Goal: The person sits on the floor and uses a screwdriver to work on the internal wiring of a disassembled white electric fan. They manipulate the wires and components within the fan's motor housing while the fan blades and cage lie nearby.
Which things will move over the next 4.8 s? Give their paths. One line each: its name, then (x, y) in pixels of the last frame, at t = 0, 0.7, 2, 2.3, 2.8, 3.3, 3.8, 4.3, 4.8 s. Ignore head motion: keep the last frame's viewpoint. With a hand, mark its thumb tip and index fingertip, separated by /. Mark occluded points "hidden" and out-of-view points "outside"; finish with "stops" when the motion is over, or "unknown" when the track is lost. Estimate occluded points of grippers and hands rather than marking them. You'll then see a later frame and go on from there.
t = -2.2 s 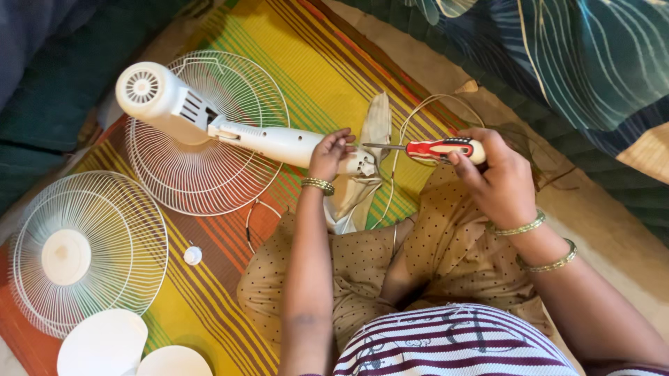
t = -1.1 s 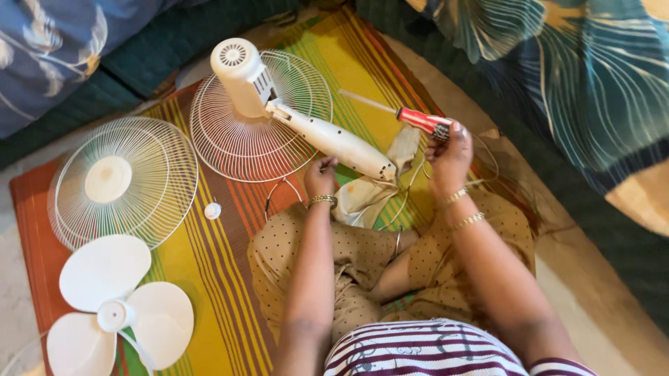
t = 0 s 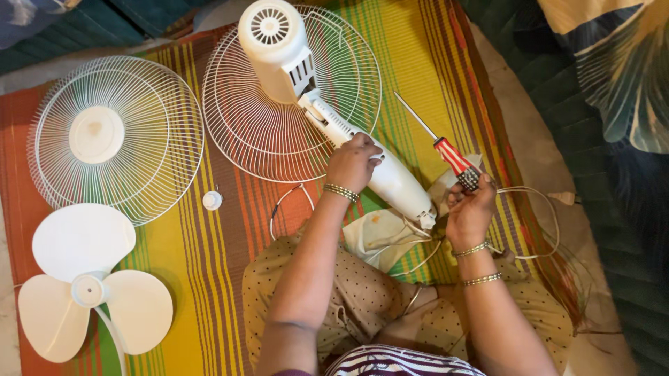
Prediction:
red and white screwdriver: (443, 148) (438, 201) (398, 188) (383, 188) (392, 180) (416, 171) (403, 184) (411, 172) (410, 190)
white fan body with rear grille: (308, 99) (312, 102) (318, 100) (317, 99) (316, 99) (300, 121) (310, 117) (315, 108) (327, 119)
left hand: (377, 159)/(380, 153) (364, 133)/(327, 132) (374, 131)/(349, 127) (374, 129)/(348, 125) (372, 125)/(356, 118) (436, 193)/(425, 174) (423, 169)/(421, 156) (430, 159)/(420, 147) (419, 170)/(427, 156)
right hand: (488, 175)/(473, 174) (461, 223)/(487, 212) (400, 191)/(412, 184) (380, 201)/(392, 200) (417, 208)/(396, 185) (398, 172)/(443, 185) (397, 203)/(427, 189) (420, 209)/(418, 193) (422, 209)/(421, 184)

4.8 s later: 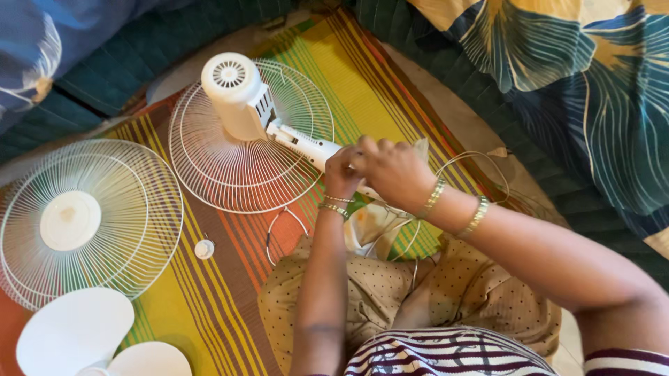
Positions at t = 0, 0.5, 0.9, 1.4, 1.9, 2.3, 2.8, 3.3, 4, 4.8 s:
red and white screwdriver: (355, 163) (366, 147) hidden hidden hidden hidden hidden hidden (370, 159) (361, 157)
right hand: (370, 175)/(361, 155) (356, 146)/(393, 151) (376, 164)/(369, 152) (353, 150)/(374, 142) (355, 148)/(378, 135) (365, 161)/(368, 147) (364, 162)/(379, 139) (357, 152)/(384, 149) (361, 151)/(382, 163) (357, 168)/(379, 152)

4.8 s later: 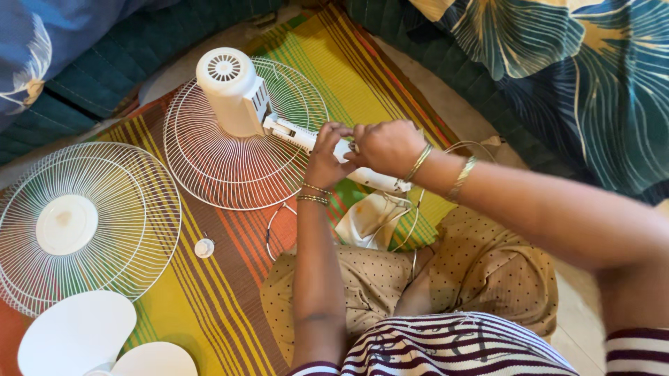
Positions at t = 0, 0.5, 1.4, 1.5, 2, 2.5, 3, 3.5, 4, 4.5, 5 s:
left hand: (358, 158)/(351, 134) (355, 154)/(351, 134) (354, 150)/(351, 136) (356, 154)/(348, 136) (368, 165)/(343, 137) (356, 157)/(344, 139) (376, 168)/(346, 141) (362, 166)/(346, 145) (355, 161)/(345, 142) stops
right hand: (350, 158)/(370, 142) (366, 154)/(362, 143) (368, 156)/(367, 148) (363, 163)/(361, 148) (353, 155)/(376, 142) (353, 171)/(357, 162) (360, 194)/(347, 177) (343, 193)/(360, 177) (356, 196)/(356, 175) (346, 171)/(360, 161) (349, 184)/(357, 172)

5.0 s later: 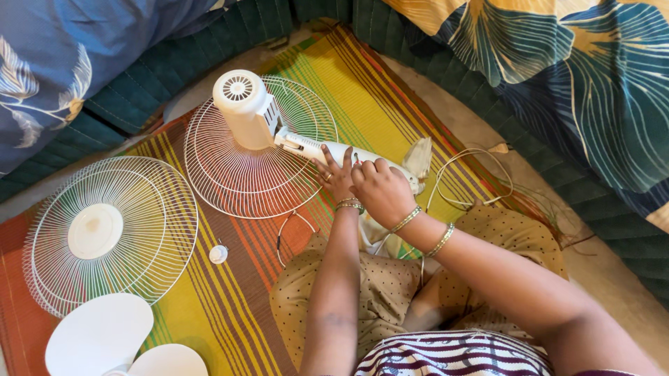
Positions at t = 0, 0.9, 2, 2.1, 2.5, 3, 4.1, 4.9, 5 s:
red and white screwdriver: (358, 161) (363, 178) (391, 181) (387, 186) (373, 208) (373, 208) (359, 220) (353, 151) (353, 152)
white fan body with rear grille: (282, 136) (283, 137) (279, 136) (279, 136) (280, 141) (277, 143) (283, 151) stops
left hand: (358, 163)/(349, 146) (362, 174)/(351, 150) (366, 158)/(362, 166) (355, 158)/(356, 174) (331, 173)/(344, 182) (355, 200)/(348, 205) (332, 191)/(333, 182) (344, 184)/(346, 178) (343, 184)/(345, 178)
right hand: (354, 190)/(362, 179) (345, 197)/(353, 189) (389, 192)/(395, 199) (383, 200)/(385, 200) (357, 196)/(364, 163) (362, 195)/(366, 159) (362, 230)/(359, 216) (392, 148)/(389, 143) (394, 149)/(390, 143)

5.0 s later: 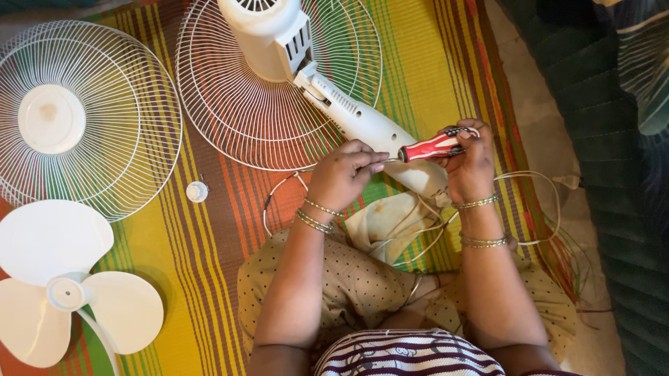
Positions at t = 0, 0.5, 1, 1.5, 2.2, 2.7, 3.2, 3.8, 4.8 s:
red and white screwdriver: (420, 150) (407, 153) (416, 162) (300, 209) (331, 225) (337, 230) (350, 227) outside outside
left hand: (381, 167)/(386, 158) (375, 162)/(379, 155) (402, 150)/(423, 138) (259, 139)/(220, 128) (284, 137)/(315, 146) (301, 132)/(329, 151) (330, 118)/(355, 140) (375, 209)/(371, 198) (358, 171)/(355, 168)
right hand: (465, 135)/(462, 122) (444, 144)/(456, 126) (454, 129)/(433, 140) (374, 192)/(383, 165) (357, 211)/(368, 193) (369, 232)/(373, 218) (395, 223)/(383, 213) (489, 310)/(487, 289) (526, 225)/(496, 176)

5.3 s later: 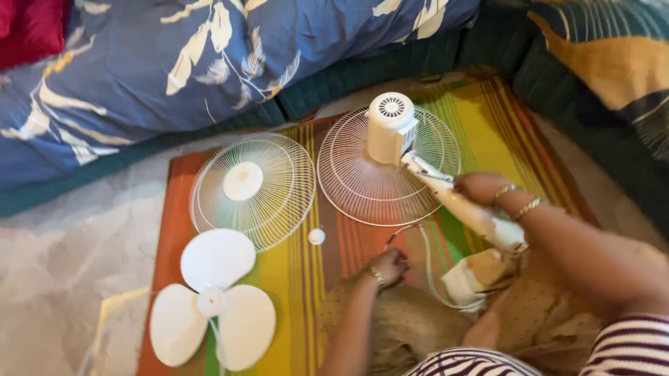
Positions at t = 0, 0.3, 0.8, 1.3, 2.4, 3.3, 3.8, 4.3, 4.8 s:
red and white screwdriver: (447, 182) (454, 177) (474, 178) (486, 167) hidden (493, 169) (517, 196) (520, 182) (503, 195)
white fan body with rear grille: (409, 158) (409, 158) (409, 158) (409, 158) (395, 156) (407, 147) (402, 152) stops
small white round cap: (317, 236) (317, 236) (317, 236) (317, 236) (317, 236) (307, 232) (303, 240) (303, 250) (303, 251)
stained cream cloth: (476, 276) (463, 277) (458, 271) (471, 240) (472, 232) stops
left hand: (409, 267)/(404, 263) (417, 301)/(424, 279) (429, 281)/(426, 275) (432, 243)/(432, 240) (449, 243)/(444, 221) (334, 236)/(316, 225) (313, 241)/(305, 238) (298, 244)/(296, 242) (380, 228)/(384, 222)
right hand: (454, 192)/(454, 188) (455, 189)/(455, 188) (456, 160)/(452, 169) (484, 163)/(481, 155) (481, 203)/(485, 171) (482, 187)/(493, 165) (485, 190)/(493, 172) (489, 169)/(503, 148) (500, 143)/(482, 157)

